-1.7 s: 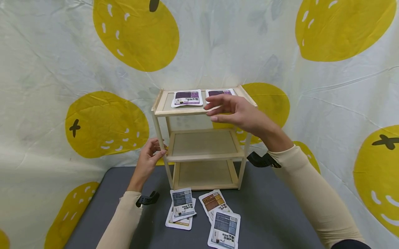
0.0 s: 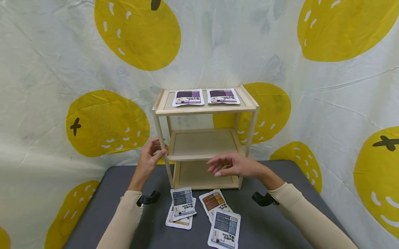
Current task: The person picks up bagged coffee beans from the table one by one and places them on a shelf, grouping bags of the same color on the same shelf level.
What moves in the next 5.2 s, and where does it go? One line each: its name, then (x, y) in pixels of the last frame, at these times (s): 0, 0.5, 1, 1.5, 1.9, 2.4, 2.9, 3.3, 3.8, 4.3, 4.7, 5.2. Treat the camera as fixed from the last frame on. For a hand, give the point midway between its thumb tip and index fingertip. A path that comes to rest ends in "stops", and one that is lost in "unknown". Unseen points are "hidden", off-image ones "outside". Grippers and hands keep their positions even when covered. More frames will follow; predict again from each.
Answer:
blue-gray coffee bags: (224, 229) (224, 229) (224, 229) (224, 229) (224, 229) (224, 229) (224, 230) (225, 230) (224, 236) (219, 220) (218, 214) (217, 214)
right hand: (216, 171) (218, 181) (220, 190) (222, 197) (224, 204) (228, 210) (227, 216) (227, 216) (226, 224) (224, 212) (223, 206) (222, 208)

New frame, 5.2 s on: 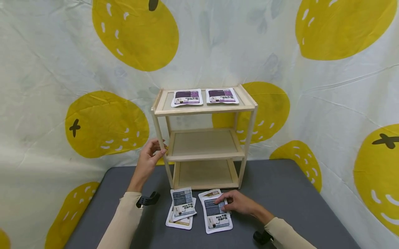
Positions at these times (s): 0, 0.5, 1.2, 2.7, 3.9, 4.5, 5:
blue-gray coffee bags: (216, 214) (216, 212) (217, 211) (215, 184) (217, 157) (214, 146) (215, 142)
right hand: (222, 208) (220, 207) (221, 205) (221, 179) (224, 151) (221, 141) (220, 134)

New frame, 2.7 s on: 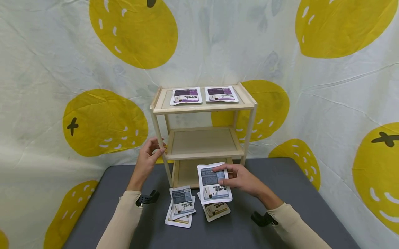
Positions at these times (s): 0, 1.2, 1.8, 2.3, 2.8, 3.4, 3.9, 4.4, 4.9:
blue-gray coffee bags: (214, 183) (216, 156) (213, 145) (214, 140) (214, 138) (217, 136) stops
right hand: (220, 178) (223, 149) (220, 139) (219, 133) (220, 130) (223, 128) (224, 128) (221, 127) (217, 136)

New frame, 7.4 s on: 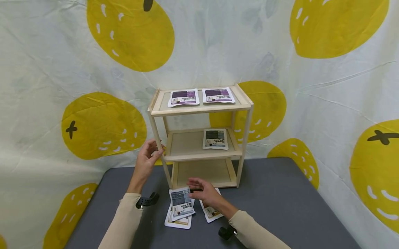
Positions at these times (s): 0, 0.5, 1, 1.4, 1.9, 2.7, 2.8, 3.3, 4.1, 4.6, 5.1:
blue-gray coffee bags: (181, 203) (182, 203) (182, 203) (180, 205) (180, 205) (185, 210) (186, 210) (186, 206) (187, 191) (187, 178) (189, 166)
right hand: (192, 188) (192, 192) (188, 195) (185, 200) (183, 204) (188, 209) (189, 208) (192, 204) (196, 192) (196, 178) (199, 168)

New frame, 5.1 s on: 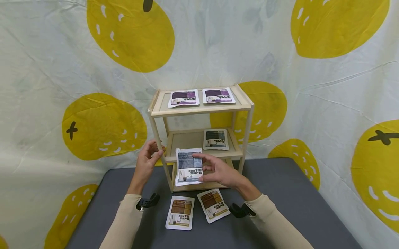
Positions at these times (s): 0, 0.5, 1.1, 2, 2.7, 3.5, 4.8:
blue-gray coffee bags: (190, 167) (189, 157) (191, 150) (190, 143) stops
right hand: (199, 168) (199, 159) (201, 152) (200, 142) (199, 139) (202, 138) (204, 171)

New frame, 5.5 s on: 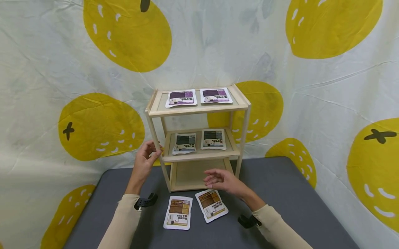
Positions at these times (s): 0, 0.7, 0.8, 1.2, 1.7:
right hand: (209, 181) (216, 188) (216, 188) (218, 194) (216, 198)

